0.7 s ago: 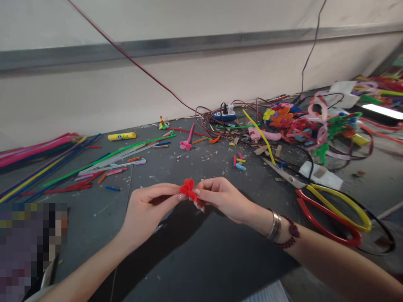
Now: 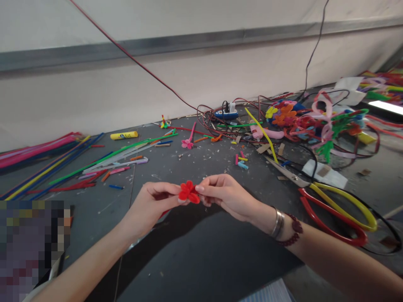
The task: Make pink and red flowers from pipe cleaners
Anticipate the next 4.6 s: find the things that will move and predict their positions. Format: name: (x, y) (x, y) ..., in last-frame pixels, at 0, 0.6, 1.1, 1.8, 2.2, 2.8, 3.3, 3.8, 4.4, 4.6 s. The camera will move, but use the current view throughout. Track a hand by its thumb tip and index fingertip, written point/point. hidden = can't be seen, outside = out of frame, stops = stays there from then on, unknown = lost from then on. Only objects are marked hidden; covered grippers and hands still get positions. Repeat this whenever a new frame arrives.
red pipe cleaner flower: (188, 192) (189, 194) (192, 194) (189, 195) (187, 192) (189, 194) (185, 187) (185, 189) (190, 195) (191, 200)
right hand: (196, 188)/(200, 196) (197, 191)/(205, 200) (198, 189)/(207, 197) (195, 193)/(203, 200) (194, 195)/(197, 199) (196, 195)/(200, 201) (190, 199)/(193, 207) (190, 202)/(193, 210) (194, 195)/(197, 205) (196, 191)/(195, 199)

